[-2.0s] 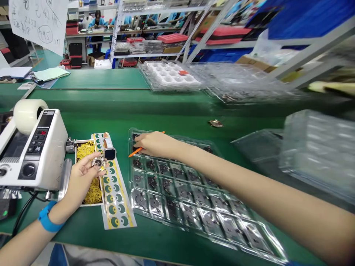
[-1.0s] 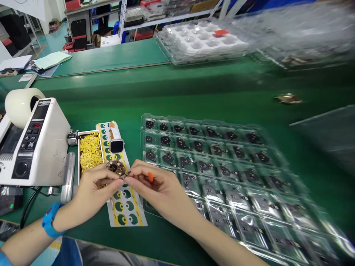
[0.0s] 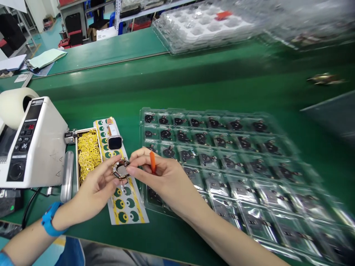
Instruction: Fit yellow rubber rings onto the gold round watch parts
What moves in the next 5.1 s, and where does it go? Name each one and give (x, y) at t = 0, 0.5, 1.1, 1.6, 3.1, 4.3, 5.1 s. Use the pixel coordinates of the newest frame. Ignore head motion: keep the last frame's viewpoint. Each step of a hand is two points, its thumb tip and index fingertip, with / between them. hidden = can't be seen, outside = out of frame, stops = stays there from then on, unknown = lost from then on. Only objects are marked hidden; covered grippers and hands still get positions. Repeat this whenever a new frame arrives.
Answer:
orange plastic pry stick: (153, 162) (147, 164) (133, 178) (142, 188) (139, 192) (143, 197) (141, 193)
gold round watch part: (121, 169) (121, 171) (117, 172) (119, 175) (113, 175) (113, 177) (114, 178)
left hand: (119, 179)/(123, 157) (121, 182)/(127, 159) (124, 177)/(120, 167) (111, 175)/(117, 178) (117, 179)/(120, 173) (116, 181)/(119, 174) (118, 182)/(120, 174)
right hand: (126, 167)/(129, 174) (127, 167)/(128, 175) (125, 171)/(124, 170) (126, 175)/(125, 177) (124, 177)/(120, 179) (126, 182)/(120, 180) (126, 179)/(123, 181)

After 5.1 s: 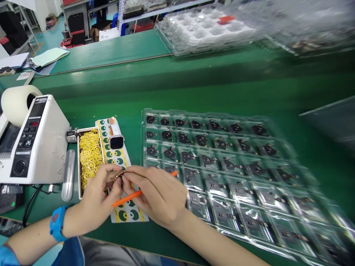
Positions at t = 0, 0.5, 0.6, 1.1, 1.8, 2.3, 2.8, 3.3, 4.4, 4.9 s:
orange plastic pry stick: (143, 191) (142, 190) (141, 192) (150, 195) (146, 197) (149, 188) (146, 184) (148, 177) (145, 183) (143, 169)
gold round watch part: (116, 176) (116, 174) (115, 174) (109, 177) (111, 179) (111, 178) (112, 174) (118, 182) (114, 179) (123, 177)
left hand: (120, 180)/(122, 172) (120, 177)/(116, 175) (120, 176)/(116, 174) (119, 180)/(114, 177) (118, 184)/(115, 181) (127, 182)/(116, 178) (126, 177)/(117, 179) (111, 182)/(122, 172) (9, 200)/(16, 213) (122, 171)/(110, 186)
right hand: (128, 177)/(125, 179) (127, 176)/(126, 184) (126, 177)/(125, 185) (130, 176)/(127, 183) (123, 180)/(133, 196) (123, 177)/(137, 199) (122, 176)/(131, 191) (118, 177)/(129, 196) (121, 187)/(124, 192) (136, 176)/(132, 185)

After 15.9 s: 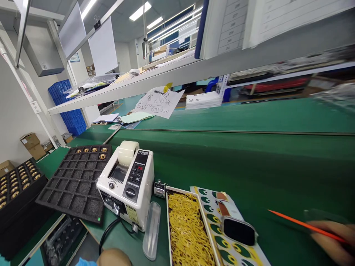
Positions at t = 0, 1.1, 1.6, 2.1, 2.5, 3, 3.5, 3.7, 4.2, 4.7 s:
gold round watch part: (79, 151) (80, 152) (79, 146) (162, 213) (229, 231) (246, 244) (237, 247) outside outside (244, 264)

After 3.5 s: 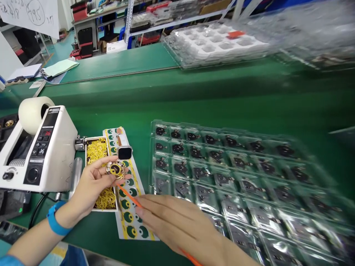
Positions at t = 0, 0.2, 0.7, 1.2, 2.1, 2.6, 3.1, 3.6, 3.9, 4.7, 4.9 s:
orange plastic pry stick: (155, 222) (179, 221) (152, 217) hidden (164, 207) (146, 208) (144, 188) (158, 194) (151, 198) (119, 201) (116, 200)
gold round watch part: (116, 170) (124, 179) (123, 180) (118, 179) (112, 185) (122, 185) (126, 188) (127, 183) (129, 185) (102, 157) (104, 160)
left hand: (122, 175)/(120, 159) (132, 186)/(129, 166) (129, 182)/(126, 164) (129, 183)/(119, 166) (123, 187)/(119, 180) (125, 184)/(129, 173) (128, 198)/(134, 171) (123, 189)/(134, 166) (122, 189)/(135, 167) (106, 167)/(106, 148) (107, 168)/(107, 149)
right hand: (151, 219)/(131, 211) (156, 205)/(139, 197) (148, 209)/(129, 198) unknown

